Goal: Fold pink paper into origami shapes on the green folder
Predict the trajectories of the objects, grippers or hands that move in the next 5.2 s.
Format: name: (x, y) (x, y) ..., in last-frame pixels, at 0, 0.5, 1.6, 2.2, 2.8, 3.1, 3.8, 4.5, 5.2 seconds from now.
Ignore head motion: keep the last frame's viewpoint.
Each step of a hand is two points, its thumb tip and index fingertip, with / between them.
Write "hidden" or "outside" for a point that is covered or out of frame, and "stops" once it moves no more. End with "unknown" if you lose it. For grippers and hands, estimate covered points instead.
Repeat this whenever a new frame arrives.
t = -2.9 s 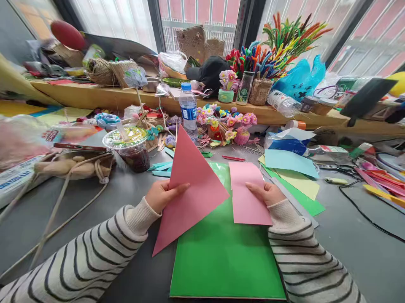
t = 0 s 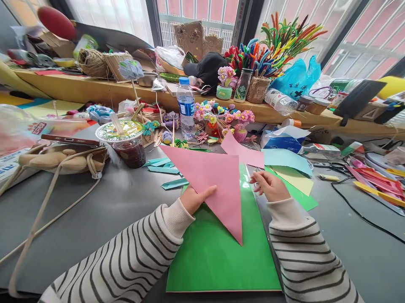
large pink paper with diagonal fold: (214, 181) (208, 178) (200, 175) (200, 175) (196, 166) (193, 166) (210, 176) (202, 171) (206, 176)
small silver scissors: (263, 181) (264, 181) (251, 189) (253, 192) (244, 177) (248, 178) (251, 178) (237, 188) (238, 191)
left hand: (218, 188)/(214, 180) (212, 186)/(207, 176) (206, 181)/(200, 174) (207, 182)/(202, 174) (206, 182)/(209, 180) (204, 180)/(207, 178) (220, 194)/(221, 183) (216, 193)/(216, 191) (217, 193)/(218, 190)
right hand: (253, 174)/(253, 181) (268, 191)/(270, 195) (248, 191)/(256, 187) (256, 199)/(259, 200) (242, 186)/(244, 199) (240, 185)/(239, 187) (238, 185)/(237, 189) (231, 198)/(226, 207) (232, 197)/(237, 210)

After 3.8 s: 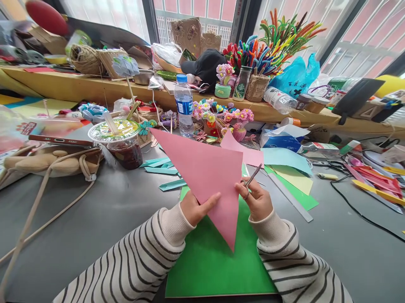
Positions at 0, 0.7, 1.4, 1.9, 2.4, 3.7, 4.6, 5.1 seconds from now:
large pink paper with diagonal fold: (209, 177) (201, 172) (205, 177) (206, 178) (205, 178) (201, 182) stops
small silver scissors: (251, 178) (237, 189) (238, 192) stops
left hand: (220, 195)/(221, 184) (215, 194)/(215, 192) (216, 195)/(218, 191) (216, 194)/(218, 188) (217, 195)/(216, 189) (216, 197)/(217, 188) (216, 200)/(218, 194) (216, 199)/(218, 194)
right hand: (238, 186)/(237, 190) (231, 200)/(226, 208) (232, 199)/(237, 212) (233, 198)/(234, 210) (235, 200)/(230, 208) (236, 199)/(226, 205) (238, 200)/(226, 206) (238, 202)/(229, 208)

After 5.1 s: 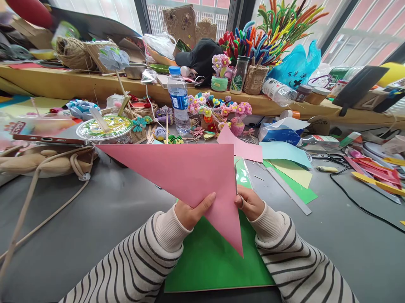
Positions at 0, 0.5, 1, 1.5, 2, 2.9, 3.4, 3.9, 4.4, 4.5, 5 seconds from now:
left hand: (213, 195)/(215, 190) (211, 197)/(214, 190) (211, 195)/(213, 188) (207, 193)/(207, 185) (209, 194)/(209, 187) (211, 195)/(210, 187) (211, 195)/(212, 187) (210, 195)/(210, 188) (210, 195)/(210, 187) stops

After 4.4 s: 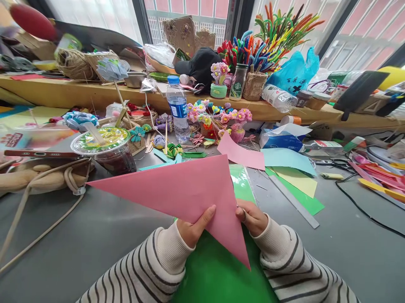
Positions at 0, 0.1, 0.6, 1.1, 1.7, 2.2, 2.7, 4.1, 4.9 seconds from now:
large pink paper with diagonal fold: (193, 197) (195, 196) (197, 198) (198, 201) (196, 196) (202, 199) (199, 200) (202, 203) (201, 199)
left hand: (211, 208)/(211, 199) (212, 210)/(212, 201) (212, 209)/(214, 198) (214, 211)/(215, 200) (212, 211)/(214, 199) (215, 212)/(216, 199) stops
right hand: (237, 208)/(230, 220) (238, 209)/(230, 220) (239, 208)/(231, 219) (240, 208)/(232, 218) (239, 212)/(229, 218) (240, 212)/(232, 219) (239, 209)/(228, 219) (244, 205)/(242, 217) (242, 210)/(227, 215)

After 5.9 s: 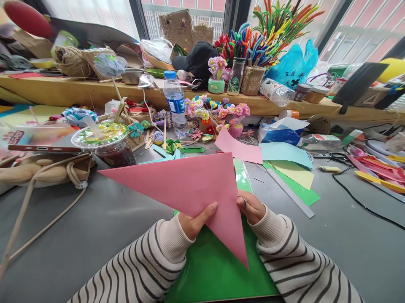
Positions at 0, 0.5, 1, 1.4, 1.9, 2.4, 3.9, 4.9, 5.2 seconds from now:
small silver scissors: (238, 189) (239, 185) (237, 185) (235, 192) (235, 196) (235, 196) (234, 195) (235, 192) (236, 189)
left hand: (215, 203)/(216, 191) (214, 204)/(215, 190) (213, 202)/(214, 190) (209, 199)/(208, 188) (209, 200)/(209, 187) (210, 201)/(210, 192) (210, 201)/(210, 193) (210, 201)/(211, 192) (210, 202)/(210, 195)
right hand: (237, 197)/(227, 207) (239, 197)/(231, 207) (238, 198)/(231, 206) (235, 205)/(234, 217) (233, 207)/(240, 217) (233, 206)/(238, 216) (233, 204)/(236, 215) (234, 203)/(236, 215) (238, 201)/(238, 216)

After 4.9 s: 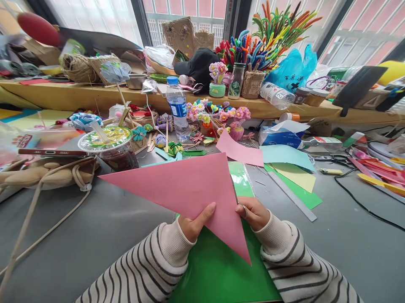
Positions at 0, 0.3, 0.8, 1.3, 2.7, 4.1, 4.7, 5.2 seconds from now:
large pink paper with diagonal fold: (196, 193) (195, 192) (195, 185) (226, 175) (231, 175) (236, 176) (231, 198) (227, 227)
small silver scissors: (236, 195) (238, 192) (266, 186) stops
left hand: (212, 204)/(212, 195) (212, 204)/(212, 198) (205, 202)/(203, 188) (218, 200)/(216, 200) (216, 206)/(206, 177) (214, 202)/(211, 187) (196, 213)/(197, 204) (200, 265)/(223, 239)
right hand: (236, 205)/(237, 218) (239, 203)/(240, 219) (268, 185)/(269, 183) (237, 190)/(238, 197) (246, 184)/(246, 189) (245, 187)/(245, 186) (261, 226)/(258, 243) (238, 267)/(237, 298)

